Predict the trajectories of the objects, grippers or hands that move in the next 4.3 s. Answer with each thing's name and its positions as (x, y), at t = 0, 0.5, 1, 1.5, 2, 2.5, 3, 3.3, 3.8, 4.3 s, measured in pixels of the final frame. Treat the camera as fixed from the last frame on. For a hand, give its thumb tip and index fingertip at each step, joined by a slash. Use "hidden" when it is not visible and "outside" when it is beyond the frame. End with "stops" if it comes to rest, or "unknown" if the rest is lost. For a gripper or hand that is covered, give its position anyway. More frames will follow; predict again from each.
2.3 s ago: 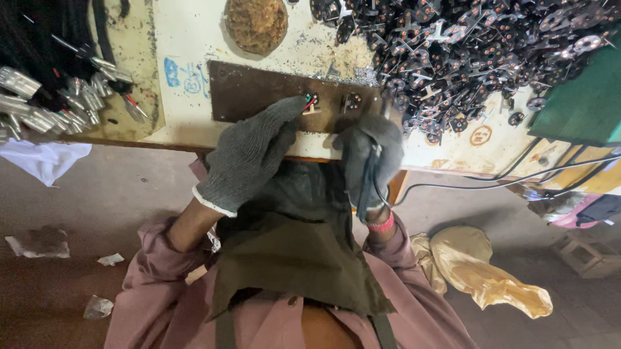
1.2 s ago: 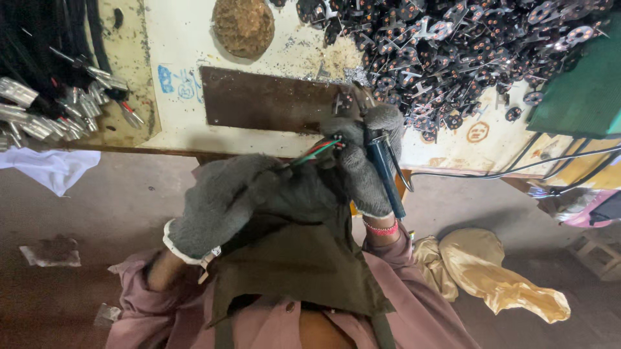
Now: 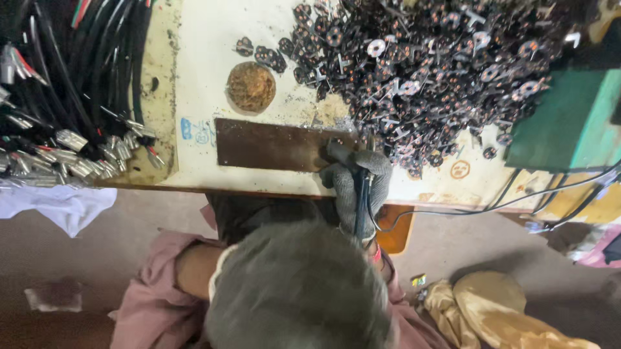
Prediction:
blue-handled soldering iron: (364, 189) (368, 192) (368, 194) (366, 192) (364, 192) (372, 207) (340, 215) (348, 210) (356, 211) (361, 217)
black cable with red and green wires: hidden hidden hidden hidden hidden (114, 168) (273, 198) (266, 189) (269, 198) (274, 197)
left hand: (347, 224)/(357, 209) outside outside (180, 267)/(174, 256) (83, 96)/(68, 83) (144, 155)/(139, 134) (284, 204)/(289, 191) (285, 186)/(284, 174) (290, 196)/(290, 183) (280, 189)/(281, 175)
right hand: (338, 172)/(360, 160) (341, 170)/(365, 158) (343, 169)/(364, 159) (342, 169)/(363, 158) (340, 166)/(359, 157) (367, 194)/(372, 167) (325, 192)/(334, 176) (336, 190)/(340, 178) (312, 189)/(343, 172) (315, 193)/(342, 177)

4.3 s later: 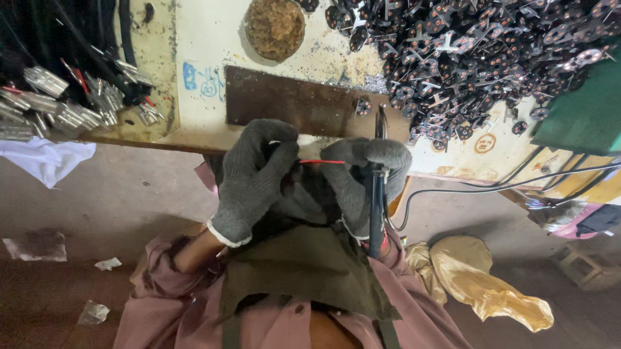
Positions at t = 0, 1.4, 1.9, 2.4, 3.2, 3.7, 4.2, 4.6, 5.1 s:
blue-handled soldering iron: (378, 189) (375, 178) (381, 173) (395, 177) (384, 170) (363, 179) (353, 182) (355, 178) (356, 178)
black cable with red and green wires: (286, 163) (269, 161) (276, 168) (258, 154) (260, 144) stops
small black disc connector with metal tab: (362, 107) (362, 107) (362, 107) (362, 107) (321, 110) stops
left hand: (295, 155)/(297, 140) (306, 164)/(306, 149) (315, 167)/(316, 160) (289, 123)/(284, 118) (311, 126)/(309, 115) (312, 128)/(312, 113) (316, 137)/(318, 113) (317, 130)/(313, 116) (317, 132)/(315, 117)
right hand: (330, 160)/(362, 145) (327, 168)/(362, 135) (332, 157)/(360, 136) (362, 137)/(392, 133) (353, 157)/(356, 140) (343, 169)/(344, 157) (333, 169)/(340, 153) stops

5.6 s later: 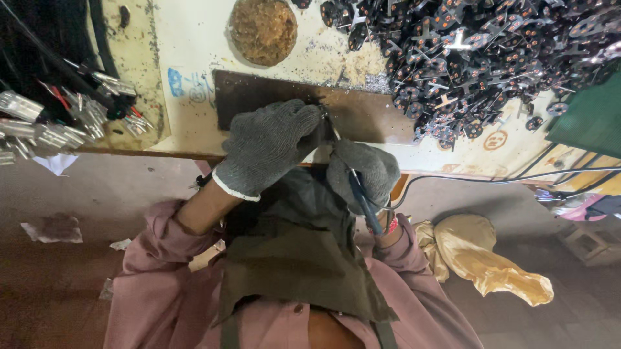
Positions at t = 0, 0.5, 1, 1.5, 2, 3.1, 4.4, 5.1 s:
blue-handled soldering iron: (354, 179) (355, 181) (356, 180) (429, 210) (383, 191) (354, 181) (368, 180) (356, 171)
black cable with red and green wires: (257, 145) (259, 147) (260, 148) (251, 150) (255, 147) (276, 155) (272, 159) (257, 152)
small black disc connector with metal tab: (321, 111) (321, 112) (323, 111) (316, 117) (321, 118) (316, 112) (301, 107) (287, 111)
left hand: (314, 137)/(315, 114) (314, 135)/(311, 121) (316, 134)/(312, 121) (311, 128)/(310, 122) (316, 129)/(313, 125) (302, 138)/(301, 124) (300, 138)/(299, 134) (288, 143)/(286, 139)
right hand: (332, 165)/(345, 153) (333, 164)/(342, 152) (336, 163)/(345, 150) (431, 202)/(408, 178) (366, 163)/(354, 152) (319, 150)/(334, 135) (335, 149)/(359, 137) (330, 137)/(351, 132)

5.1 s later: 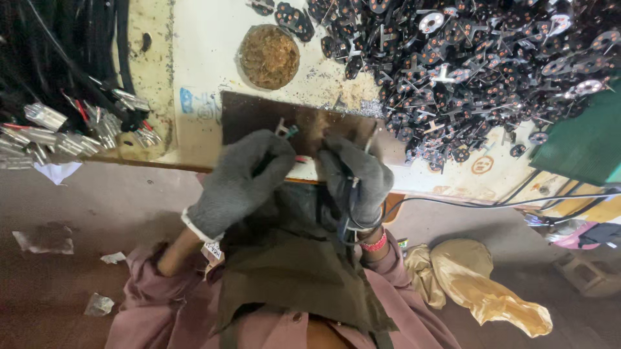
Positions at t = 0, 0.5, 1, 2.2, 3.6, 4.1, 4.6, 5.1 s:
blue-handled soldering iron: (351, 189) (351, 185) (346, 183) (346, 205) (356, 202) (351, 201) (349, 201) (396, 242)
black cable with red and green wires: (257, 167) (256, 163) (272, 168) (255, 168) (254, 169) (255, 169) (255, 167) (230, 162)
small black disc connector with metal tab: (287, 130) (318, 141) hidden (316, 139) (318, 141) (319, 142) (316, 141) (283, 133)
left hand: (287, 160)/(285, 156) (308, 157)/(308, 143) (311, 161)/(308, 150) (309, 155)/(306, 141) (311, 148)/(306, 145) (312, 148)/(307, 143) (311, 152)/(306, 146) (283, 141)/(278, 137)
right hand: (327, 156)/(347, 152) (324, 152)/(338, 142) (326, 154)/(333, 137) (325, 187)/(333, 178) (331, 183)/(339, 175) (330, 181)/(339, 173) (331, 185)/(340, 174) (372, 183)/(382, 165)

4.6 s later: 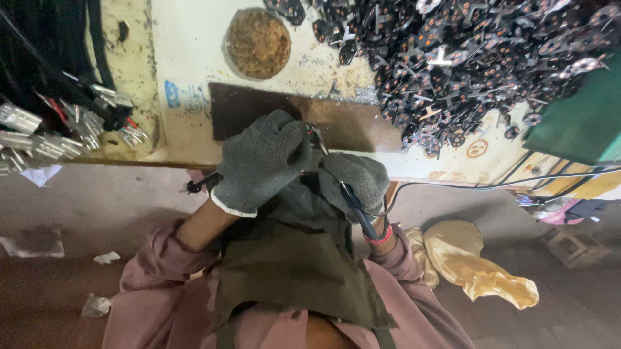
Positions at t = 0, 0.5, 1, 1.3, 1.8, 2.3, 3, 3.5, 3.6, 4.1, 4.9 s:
blue-handled soldering iron: (346, 191) (395, 230) (369, 157) (367, 192) (376, 172) (370, 172) (397, 199) (365, 183) (336, 175) (375, 181) (374, 178)
black cable with red and green wires: (248, 161) (222, 157) (220, 155) (222, 152) (222, 152) (223, 153) (224, 155) (249, 159) (251, 159) (236, 119) hidden
small black disc connector with metal tab: (310, 131) (275, 124) (278, 118) (279, 115) (280, 116) (279, 117) (284, 121) (314, 132) (318, 128) (357, 95) hidden
small black disc connector with metal tab: hidden hidden (346, 91) (338, 119) (351, 123) (358, 111) (335, 120) stops
left hand: (305, 142)/(300, 136) (276, 132)/(271, 129) (267, 120)/(261, 128) (271, 127)/(264, 126) (270, 124)/(264, 126) (271, 126)/(266, 124) (276, 128)/(271, 129) (307, 140)/(301, 136) (305, 144)/(302, 132) (305, 120)/(298, 100) (114, 110)/(108, 79)
right hand: (327, 175)/(336, 164) (369, 172)/(379, 153) (345, 107)/(350, 103) (341, 144)/(368, 132) (353, 132)/(377, 125) (350, 137)/(361, 132) (375, 160)/(372, 138) (343, 156)/(341, 153) (332, 159)/(329, 150) (371, 141)/(373, 136) (369, 145)/(371, 134)

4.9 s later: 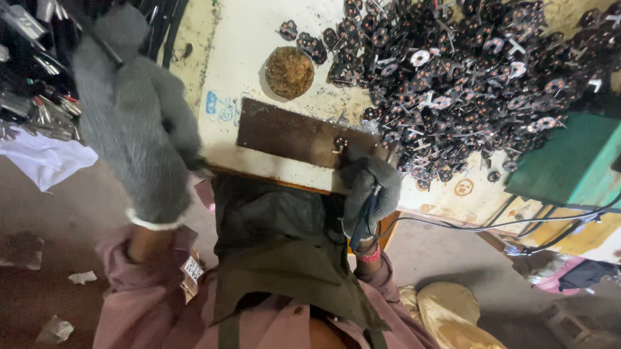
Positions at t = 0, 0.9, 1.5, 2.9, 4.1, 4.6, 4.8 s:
blue-handled soldering iron: (371, 204) (347, 198) (364, 207) (360, 186) (348, 212) stops
black cable with red and green wires: (131, 82) (272, 180) (280, 189) (238, 112) (258, 168) stops
small black disc connector with metal tab: (340, 143) (340, 143) (340, 143) (342, 144) (319, 148) (323, 149) (323, 153)
left hand: (171, 101)/(171, 79) (297, 175)/(296, 166) (309, 189)/(308, 177) (271, 97)/(265, 100) (305, 159)/(306, 154) (312, 158)/(312, 153) (313, 158)/(311, 151)
right hand: (368, 173)/(370, 164) (339, 172)/(351, 168) (321, 186)/(353, 169) (335, 156)/(360, 153) (331, 201)/(339, 185) (326, 197)/(337, 183) (326, 195)/(338, 181)

